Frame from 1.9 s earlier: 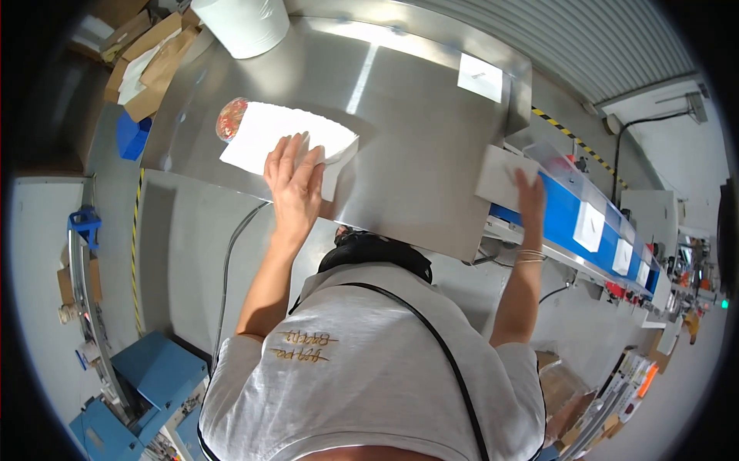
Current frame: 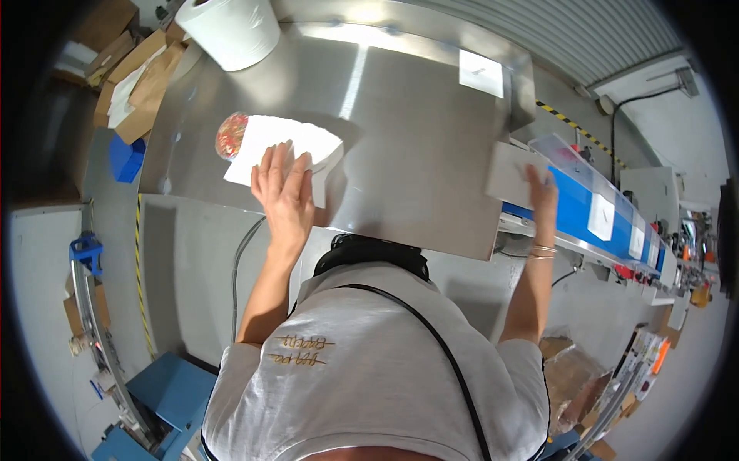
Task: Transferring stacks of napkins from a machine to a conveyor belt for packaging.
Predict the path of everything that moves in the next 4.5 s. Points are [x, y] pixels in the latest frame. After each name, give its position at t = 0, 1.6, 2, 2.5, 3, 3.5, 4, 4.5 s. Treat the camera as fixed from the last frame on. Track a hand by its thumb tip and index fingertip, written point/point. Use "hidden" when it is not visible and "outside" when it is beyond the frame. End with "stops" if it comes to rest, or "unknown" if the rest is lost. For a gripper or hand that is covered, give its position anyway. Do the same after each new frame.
large fanned pile of white napkins: [289, 152] [277, 145] [281, 148] [272, 144] [283, 148] [441, 184] [450, 187] [440, 176]
small white napkin stack: [516, 175] [607, 240] [607, 240] [607, 240] [607, 240] [607, 240] hidden hidden
small white napkin stack: hidden [297, 225] [495, 172] [672, 274] stops
small white napkin stack: hidden hidden hidden [302, 165] [417, 168] [555, 196] [617, 229] [617, 229]
left hand: [303, 174]/[305, 156] [303, 173]/[299, 153] [274, 170]/[275, 152] [287, 174]/[293, 159] [269, 163]/[253, 136] [422, 198]/[430, 174] [436, 213]/[455, 199] [424, 196]/[433, 170]
right hand: [530, 183]/[530, 166] [330, 163]/[330, 131] [507, 173]/[509, 155] [354, 168]/[350, 132] [418, 147]/[417, 142] [559, 189]/[563, 188] [489, 214]/[502, 183] [535, 185]/[531, 184]

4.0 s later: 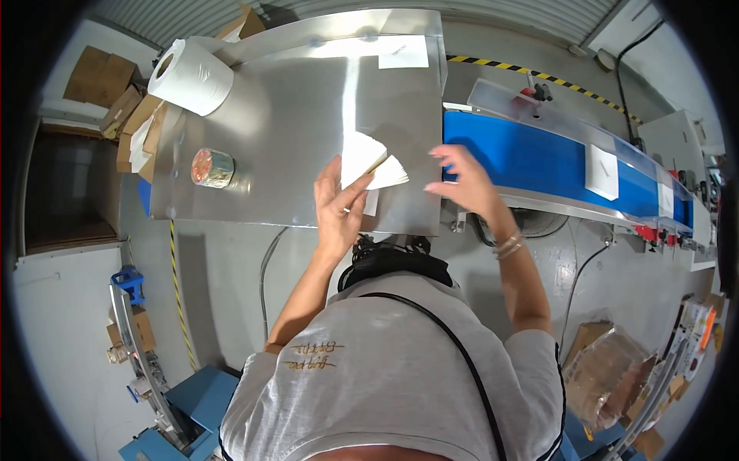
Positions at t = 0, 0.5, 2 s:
large fanned pile of white napkins: [367, 167] [355, 159] [408, 154]
small white napkin stack: hidden [482, 154] [655, 197]
left hand: [362, 195]/[371, 177] [344, 181]/[343, 155] [378, 173]/[389, 151]
right hand: [433, 186]/[438, 150] [500, 147]/[499, 149] [569, 163]/[593, 151]

